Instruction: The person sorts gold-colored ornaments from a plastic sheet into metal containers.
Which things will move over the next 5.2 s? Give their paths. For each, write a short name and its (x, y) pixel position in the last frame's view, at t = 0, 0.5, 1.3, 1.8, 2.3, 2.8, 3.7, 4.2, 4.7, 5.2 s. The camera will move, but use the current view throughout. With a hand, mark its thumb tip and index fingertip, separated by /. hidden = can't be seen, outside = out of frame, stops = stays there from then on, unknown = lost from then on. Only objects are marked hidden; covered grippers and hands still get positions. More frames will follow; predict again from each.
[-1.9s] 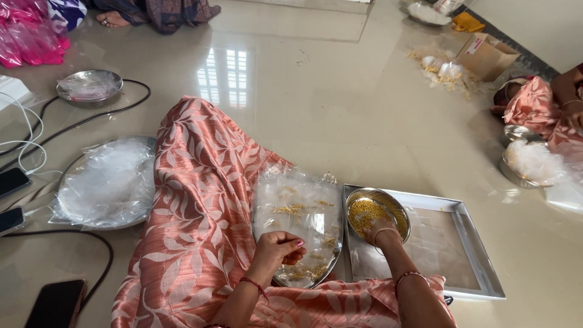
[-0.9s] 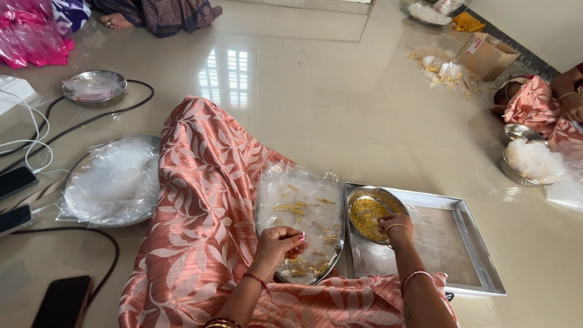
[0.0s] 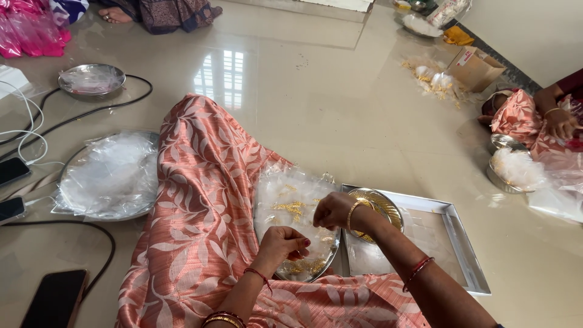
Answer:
small clear plastic pouch: (310, 244) (310, 245) (306, 243) (302, 217) (294, 198) hidden hidden hidden hidden hidden
small clear plastic pouch: hidden hidden hidden hidden hidden (363, 258) (314, 248) (305, 236) (308, 239) (309, 238)
left hand: (307, 238)/(305, 242) (307, 239)/(306, 243) (301, 234)/(308, 236) (290, 233)/(290, 238) (289, 232)/(291, 235) (287, 232)/(289, 235) (309, 239)/(312, 242) (305, 237)/(305, 239) stops
right hand: (321, 226)/(317, 225) (317, 227)/(316, 227) (309, 229)/(310, 225) (313, 211)/(312, 212) (314, 181)/(310, 174) (367, 260)/(376, 256) (320, 237)/(320, 233) (354, 224)/(355, 217) (361, 227)/(358, 223) (353, 233)/(351, 229)

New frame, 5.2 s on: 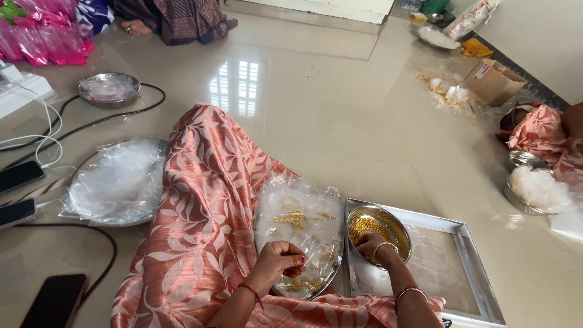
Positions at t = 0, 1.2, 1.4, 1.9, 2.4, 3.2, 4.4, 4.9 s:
small clear plastic pouch: (307, 252) (312, 260) (311, 259) (311, 263) (310, 260) (309, 208) hidden hidden
left hand: (303, 256)/(303, 257) (307, 257)/(307, 260) (307, 257)/(307, 260) (307, 254)/(308, 258) (303, 249)/(310, 250) (290, 245)/(294, 249) stops
right hand: (357, 249)/(355, 244) (322, 244)/(317, 245) (318, 242)/(314, 244) (318, 245)/(315, 244) (313, 246)/(311, 248) (325, 203)/(323, 204) (385, 270)/(388, 269) (377, 268)/(379, 267)

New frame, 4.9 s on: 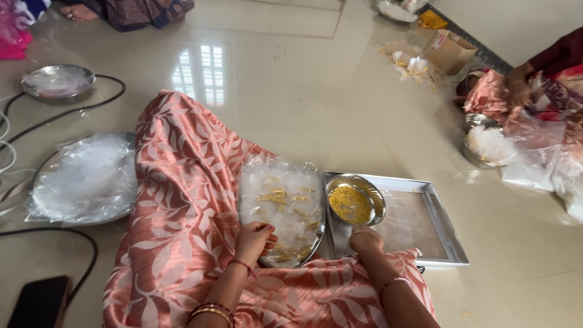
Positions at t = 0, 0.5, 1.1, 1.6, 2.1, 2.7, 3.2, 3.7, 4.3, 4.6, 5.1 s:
small clear plastic pouch: (351, 244) (303, 249) (288, 228) (291, 229) (293, 233) (298, 236) (297, 243) (298, 243) (294, 238) (295, 215) (286, 190)
left hand: (271, 226)/(274, 230) (292, 237)/(296, 239) (287, 227)/(288, 229) (289, 228)/(290, 230) (294, 230)/(293, 232) (296, 240)/(295, 242) (295, 240)/(295, 243) (295, 239)/(296, 242) (293, 229)/(299, 232) (286, 222)/(292, 223) (272, 224)/(276, 226)
right hand: (356, 237)/(358, 236) (307, 240)/(311, 243) (336, 217)/(346, 215) (334, 217)/(333, 214) (349, 199)/(347, 201) (307, 218)/(304, 219) (304, 222)/(302, 225) (303, 226)/(300, 229) (296, 222)/(294, 225) (301, 203)/(302, 205) (301, 167)/(296, 165)

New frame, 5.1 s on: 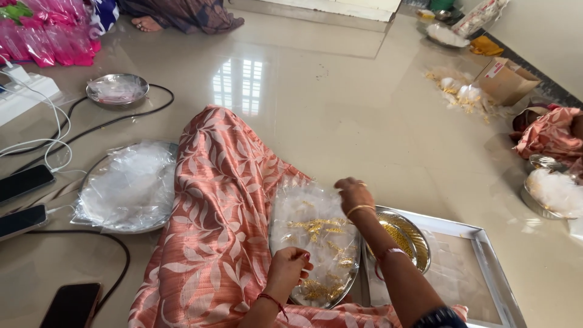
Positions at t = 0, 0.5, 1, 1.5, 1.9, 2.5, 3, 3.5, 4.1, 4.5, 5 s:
small clear plastic pouch: hidden hidden hidden (387, 272) (322, 276) (323, 257) (318, 258) (319, 261) (323, 262) (331, 274) (333, 274)
left hand: (307, 254)/(310, 257) (308, 257)/(310, 259) (305, 258)/(309, 260) (309, 257)/(311, 259) (320, 255)/(325, 261) (319, 257)/(322, 258) (323, 258)/(321, 259) (324, 260)/(321, 261) (327, 264)/(323, 262) (329, 268)/(324, 266) (331, 266)/(328, 267)
right hand: (342, 194)/(336, 191) (383, 277)/(395, 269) (381, 285)/(381, 281) (399, 275)/(400, 273) (337, 270)/(335, 261) (342, 245)/(334, 252) (368, 243)/(372, 230) (384, 243)/(380, 239) (365, 239)/(360, 239) (344, 264)/(339, 264) (338, 260)/(333, 260)

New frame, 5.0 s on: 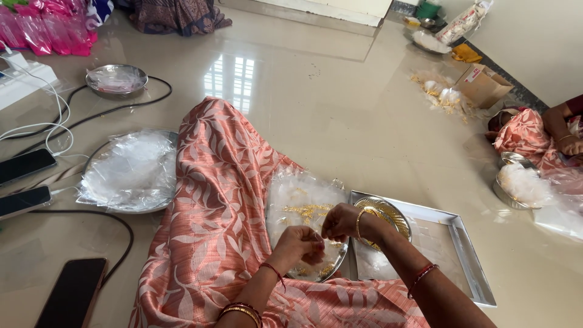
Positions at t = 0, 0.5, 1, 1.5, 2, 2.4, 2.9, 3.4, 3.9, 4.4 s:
small clear plastic pouch: (323, 250) (322, 249) (321, 252) (323, 250) (323, 251) (327, 245) (329, 251) (324, 248) (320, 241) (322, 209)
left hand: (321, 243)/(319, 244) (321, 241)/(315, 241) (320, 239)/(314, 240) (321, 240)/(314, 240) (322, 240)/(319, 240) (323, 238)/(325, 241) (324, 240)/(330, 243) (320, 228)/(330, 235) (312, 226)/(322, 229) (292, 217)/(296, 227)
right hand: (328, 236)/(323, 236) (329, 235)/(325, 236) (331, 236)/(327, 236) (332, 237)/(329, 238) (327, 237)/(324, 238) (326, 235)/(322, 238) (329, 242)/(327, 244) (326, 233)/(327, 237) (325, 236)/(324, 235) (333, 219)/(333, 218)

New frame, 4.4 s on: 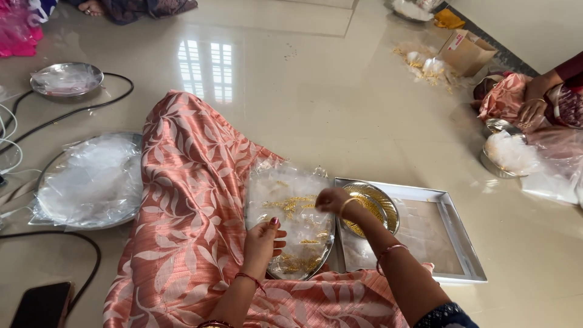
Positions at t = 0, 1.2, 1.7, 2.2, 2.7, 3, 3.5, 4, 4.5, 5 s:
small clear plastic pouch: hidden hidden hidden hidden (327, 245) (302, 243) (283, 233) (278, 237) stops
left hand: (275, 219)/(281, 227) (278, 228)/(281, 235) (284, 247)/(284, 249) (303, 283)/(299, 279) (309, 277)/(299, 275) (291, 234)/(293, 231) (290, 233)/(289, 236) (284, 227)/(284, 232) (281, 227)/(280, 228) (276, 228)/(276, 230)
right hand: (321, 214)/(320, 213) (345, 245)/(348, 245) (352, 247)/(353, 245) (358, 248)/(358, 249) (336, 231)/(335, 225) (312, 234)/(311, 230) (349, 210)/(352, 209) (341, 219)/(341, 211) (346, 228)/(347, 222) (351, 217)/(350, 219)

